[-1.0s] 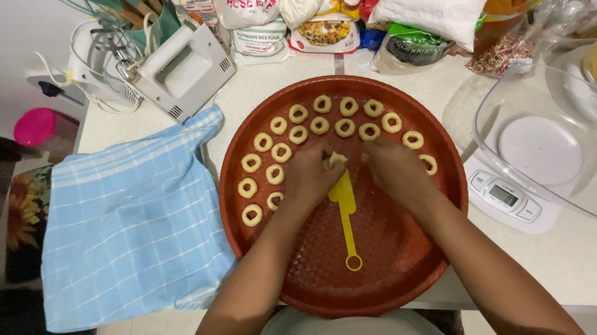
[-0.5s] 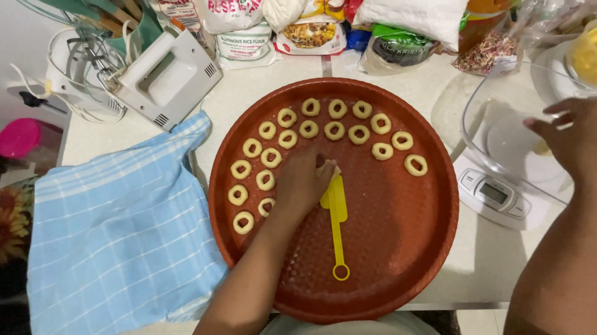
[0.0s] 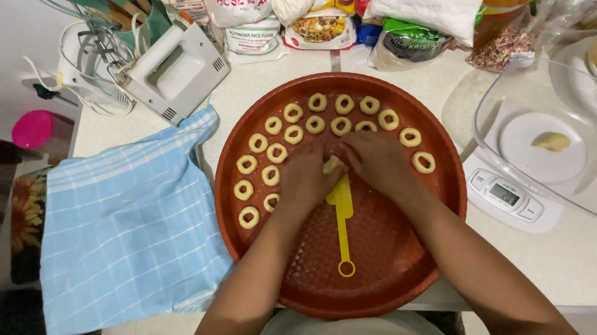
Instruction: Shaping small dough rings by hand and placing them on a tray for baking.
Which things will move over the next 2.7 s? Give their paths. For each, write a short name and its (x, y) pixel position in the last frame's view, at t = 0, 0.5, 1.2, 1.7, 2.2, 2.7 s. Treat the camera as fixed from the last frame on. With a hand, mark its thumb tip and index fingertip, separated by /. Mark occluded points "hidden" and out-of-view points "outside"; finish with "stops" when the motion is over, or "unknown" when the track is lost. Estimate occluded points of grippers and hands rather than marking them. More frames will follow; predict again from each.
small dough lump: (552, 142) (552, 142) (552, 142) (552, 142) (555, 142) (362, 148)
long strip of dough: (332, 167) (328, 177) (325, 184) (325, 187) (325, 189) (315, 220)
left hand: (342, 169)/(325, 158) (341, 161)/(324, 152) (335, 164)/(317, 158) (337, 162)/(321, 159) (344, 155)/(315, 148) (361, 163)/(357, 138)
right hand: (346, 148)/(343, 142) (345, 146)/(341, 139) (340, 152)/(336, 146) (434, 85)/(431, 81) (538, 151)/(542, 137) (366, 143)/(362, 140)

